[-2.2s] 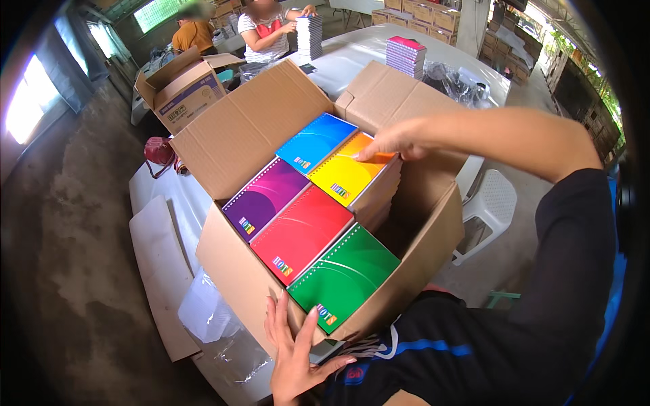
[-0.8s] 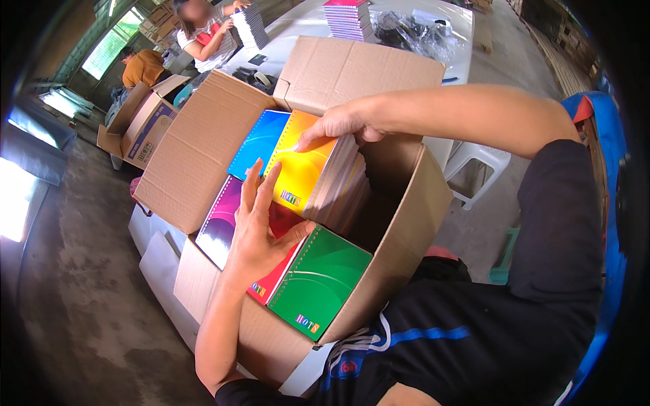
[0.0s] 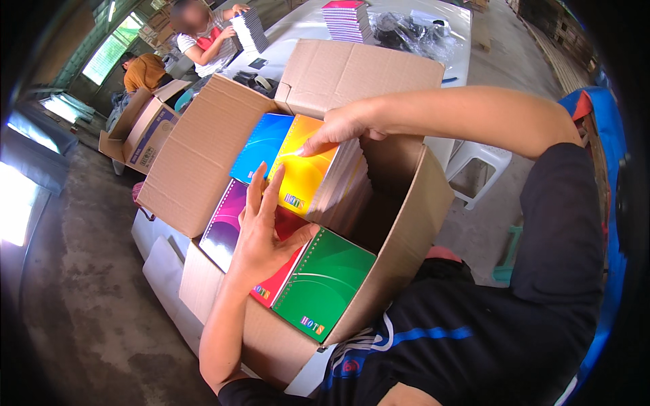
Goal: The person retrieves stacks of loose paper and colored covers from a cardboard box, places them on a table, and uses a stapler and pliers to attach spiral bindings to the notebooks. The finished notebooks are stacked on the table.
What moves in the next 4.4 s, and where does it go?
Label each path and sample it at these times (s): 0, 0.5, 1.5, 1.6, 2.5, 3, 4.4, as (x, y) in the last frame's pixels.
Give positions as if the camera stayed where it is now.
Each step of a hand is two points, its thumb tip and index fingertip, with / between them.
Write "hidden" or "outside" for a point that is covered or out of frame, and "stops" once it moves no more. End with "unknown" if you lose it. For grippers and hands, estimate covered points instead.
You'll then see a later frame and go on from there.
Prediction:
stack of yellow-covered unbound notebooks: (308, 167) (311, 168) (318, 182) (317, 184) (313, 179) (321, 153) (437, 72)
left hand: (316, 232)/(284, 167) (321, 236)/(277, 166) (336, 168)/(331, 132) (338, 172)/(332, 136) (329, 178)/(341, 110) (333, 190)/(299, 104) (431, 85)/(402, 44)
right hand: (296, 162)/(315, 144) (282, 137)/(291, 145) (320, 138)/(305, 134) (321, 138)/(306, 133) (334, 143)/(319, 143) (288, 117)/(296, 129) (445, 90)/(437, 60)

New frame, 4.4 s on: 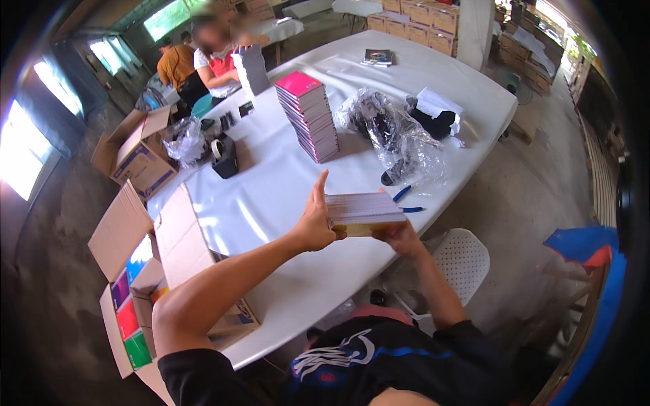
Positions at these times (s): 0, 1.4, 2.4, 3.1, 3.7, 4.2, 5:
stack of yellow-covered unbound notebooks: (364, 213) (333, 171) (331, 167) (331, 167) hidden hidden hidden
stack of yellow-covered unbound notebooks: (169, 316) (169, 316) (169, 316) (169, 316) (169, 316) (188, 294) (183, 291)
left hand: (340, 232)/(320, 169) (337, 184)/(316, 172) (336, 199)/(296, 193) (171, 383)/(151, 372) (186, 390)/(151, 345) (180, 383)/(157, 352) (179, 380)/(159, 357)
right hand: (370, 235)/(379, 192) (344, 182)/(357, 161) (349, 157)/(354, 130) (143, 250)/(128, 250) (176, 307)/(190, 277) (192, 278)/(209, 261) (182, 285)/(210, 281)

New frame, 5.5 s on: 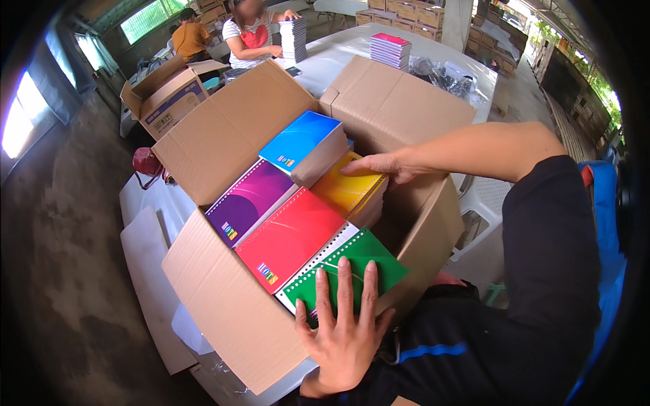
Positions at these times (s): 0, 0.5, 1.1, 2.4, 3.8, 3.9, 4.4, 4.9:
stack of yellow-covered unbound notebooks: (350, 188) (345, 191) (339, 187) (349, 169) (478, 127) (478, 127) (482, 132) (502, 132)
loose punched paper sheet: hidden hidden hidden hidden (333, 223) (335, 220) (336, 200) (435, 125)
left hand: (386, 311)/(367, 269) (389, 310)/(360, 270) (389, 307)/(358, 269) (392, 319)/(351, 271) (350, 199)/(348, 196) (352, 195)/(347, 196) (353, 174)/(355, 174) (471, 86)/(464, 50)
right hand: (339, 172)/(346, 180) (340, 169)/(338, 182) (331, 174)/(329, 178) (348, 156)/(337, 160) (510, 133)/(488, 127) (511, 135)/(488, 129) (516, 141)/(492, 133) (510, 125)/(485, 116)

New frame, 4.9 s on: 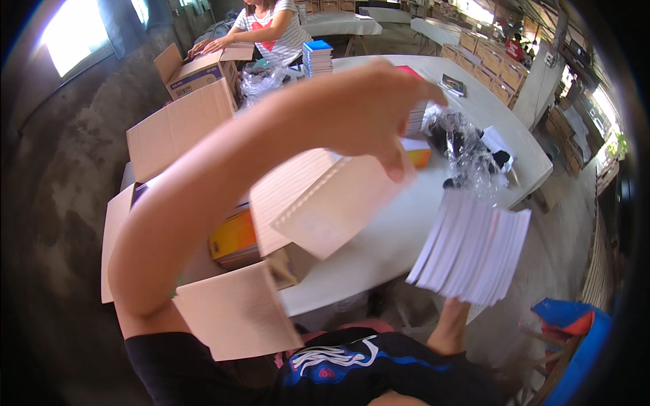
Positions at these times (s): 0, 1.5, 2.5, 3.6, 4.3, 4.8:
stack of yellow-covered unbound notebooks: (470, 249) (400, 213) (400, 197) (404, 182) (407, 176) (410, 167)
left hand: (389, 171)/(430, 108) (396, 240)/(357, 200) (397, 218)/(362, 186) (388, 208)/(395, 202) (404, 204)/(373, 163) (407, 191)/(369, 158)
right hand: (494, 244)/(468, 214) (414, 240)/(413, 192) (403, 253)/(421, 217) (410, 200)/(419, 179) (415, 194)/(415, 159) (416, 201)/(430, 180)

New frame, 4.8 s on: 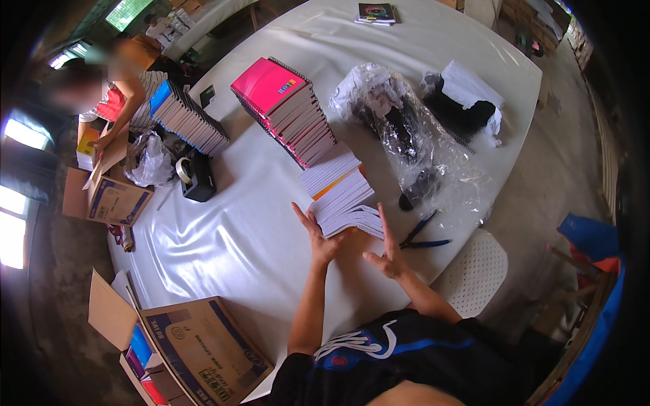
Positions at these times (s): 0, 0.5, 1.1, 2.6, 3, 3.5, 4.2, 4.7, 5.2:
stack of yellow-covered unbound notebooks: hidden hidden hidden (197, 376) (197, 376) (197, 376) (228, 340) (231, 341) (224, 349)
left hand: (357, 231)/(291, 206) (357, 227)/(321, 198) (361, 220)/(317, 200) (354, 383)/(354, 372) outside outside outside outside outside
right hand: (368, 253)/(385, 204) (364, 212)/(369, 178) (367, 212)/(383, 169) (353, 213)/(341, 188) outside/(148, 403) (186, 362)/(204, 337) (220, 331)/(240, 317) (226, 337)/(247, 326) (220, 342)/(240, 331)

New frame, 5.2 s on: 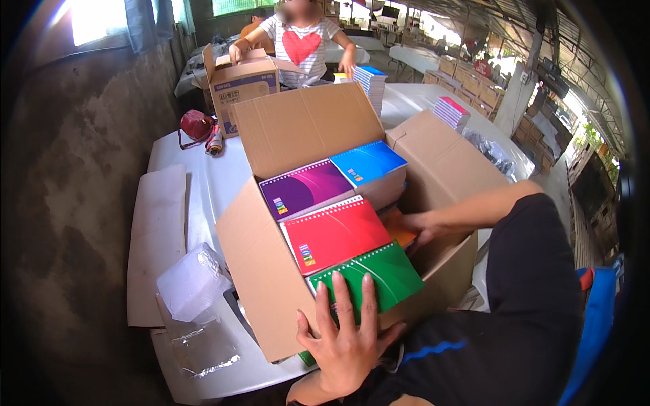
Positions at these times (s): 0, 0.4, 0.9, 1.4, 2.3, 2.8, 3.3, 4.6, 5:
stack of yellow-covered unbound notebooks: (398, 229) (390, 233) (382, 236) (387, 234) (395, 231) (404, 222) (509, 175) (466, 212) (464, 211)
left hand: (401, 322)/(366, 283) (399, 329)/(353, 287) (395, 333)/(345, 291) (401, 328)/(357, 289) (401, 323)/(361, 289) (404, 327)/(357, 290) (412, 363)/(361, 353) (465, 235)/(444, 204) (468, 229)/(441, 205)
right hand: (381, 233)/(383, 240) (377, 223)/(373, 229) (373, 223)/(366, 232) unknown

